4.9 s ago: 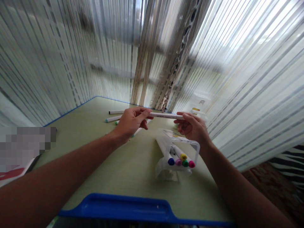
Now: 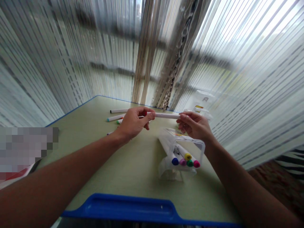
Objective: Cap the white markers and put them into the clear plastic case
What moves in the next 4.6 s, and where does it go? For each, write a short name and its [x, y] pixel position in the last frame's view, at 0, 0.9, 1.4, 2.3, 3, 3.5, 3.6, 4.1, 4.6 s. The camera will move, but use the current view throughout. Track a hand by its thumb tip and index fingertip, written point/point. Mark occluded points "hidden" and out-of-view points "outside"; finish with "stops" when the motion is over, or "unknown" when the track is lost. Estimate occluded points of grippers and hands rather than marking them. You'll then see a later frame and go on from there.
white marker with red cap: [166, 116] [167, 117] [167, 116] [173, 118] [174, 121] [170, 120] [169, 118] [173, 116] [170, 120]
left hand: [157, 115]/[157, 115] [157, 118]/[155, 114] [160, 116]/[159, 114] [175, 130]/[174, 116] [169, 127]/[174, 119] [167, 126]/[172, 119] [166, 125]/[171, 118] [160, 122]/[159, 116] [163, 123]/[164, 120]
right hand: [180, 116]/[180, 117] [179, 118]/[178, 117] [180, 117]/[180, 116] [178, 118]/[175, 116] [176, 120]/[174, 116] [178, 117]/[174, 115] [179, 116]/[174, 114] [184, 119]/[183, 112] [191, 128]/[180, 114]

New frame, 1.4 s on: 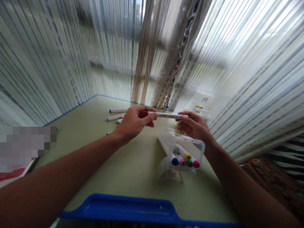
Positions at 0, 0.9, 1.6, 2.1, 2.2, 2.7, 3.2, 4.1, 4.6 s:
white marker with red cap: [167, 116] [173, 118] [174, 121] [170, 120] [169, 118] [173, 116] [170, 120] [171, 121] [175, 117]
left hand: [160, 116]/[158, 114] [175, 130]/[174, 116] [169, 127]/[174, 119] [167, 126]/[172, 119] [166, 125]/[171, 118] [160, 122]/[159, 116] [162, 122]/[164, 120] [163, 123]/[161, 122] [163, 125]/[164, 123]
right hand: [180, 117]/[180, 116] [178, 118]/[174, 116] [176, 120]/[174, 116] [178, 117]/[173, 115] [179, 116]/[174, 114] [184, 119]/[182, 112] [191, 128]/[180, 114] [186, 131]/[178, 116] [184, 119]/[180, 112]

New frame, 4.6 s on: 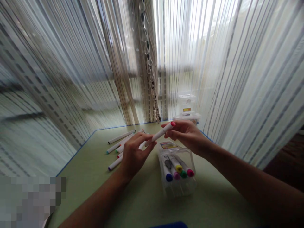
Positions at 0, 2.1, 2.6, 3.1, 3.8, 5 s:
white marker with red cap: [161, 132] hidden hidden [204, 174] [184, 168] [182, 161]
left hand: [155, 143]/[155, 140] [141, 136]/[147, 135] [143, 136]/[148, 137] [144, 137]/[148, 138] [146, 138]/[150, 140] [146, 137]/[148, 141]

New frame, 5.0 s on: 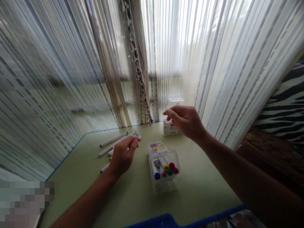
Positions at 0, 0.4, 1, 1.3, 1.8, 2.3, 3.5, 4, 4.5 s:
uncapped white marker with gray tip: hidden hidden hidden hidden hidden [128, 142] [129, 132] [129, 135] [149, 129]
left hand: [137, 140]/[140, 144] [139, 142]/[140, 147] [129, 140]/[131, 141] [129, 142]/[132, 142] [126, 146]/[129, 145] [125, 147]/[127, 146] [133, 134]/[134, 139] [130, 135]/[134, 128] [142, 138]/[145, 132]
right hand: [165, 113]/[165, 120] [159, 131]/[160, 137] [158, 138]/[160, 143] [159, 138]/[161, 144] [158, 139]/[161, 145] [158, 139]/[161, 145] [158, 138]/[160, 144] [158, 134]/[160, 140] [161, 131]/[158, 128]

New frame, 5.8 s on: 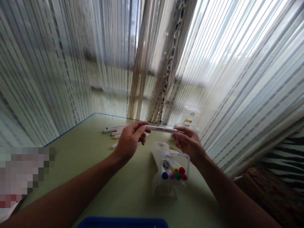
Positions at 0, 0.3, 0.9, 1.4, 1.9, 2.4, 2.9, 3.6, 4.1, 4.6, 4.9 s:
uncapped white marker with gray tip: [162, 129] [162, 130] [164, 135] [165, 133] [166, 131] [166, 131] [164, 133] [163, 136] [165, 135] stops
left hand: [148, 127]/[150, 125] [154, 132]/[152, 128] [158, 135]/[155, 135] [157, 135]/[158, 133] [155, 133]/[160, 129] [153, 131]/[159, 129] [157, 135]/[158, 132] [159, 142]/[158, 137] [158, 137]/[160, 134] [154, 135]/[160, 132] [153, 134]/[159, 131]

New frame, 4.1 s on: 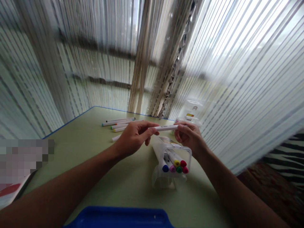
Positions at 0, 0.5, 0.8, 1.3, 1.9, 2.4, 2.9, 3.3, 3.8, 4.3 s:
left hand: [158, 130]/[161, 127] [155, 128]/[161, 125] [154, 127]/[160, 124] [156, 128]/[159, 127] [160, 136]/[158, 134] [159, 135]/[160, 131] [158, 135]/[162, 130] [157, 136]/[163, 130] [157, 132]/[162, 129] [158, 133]/[159, 130]

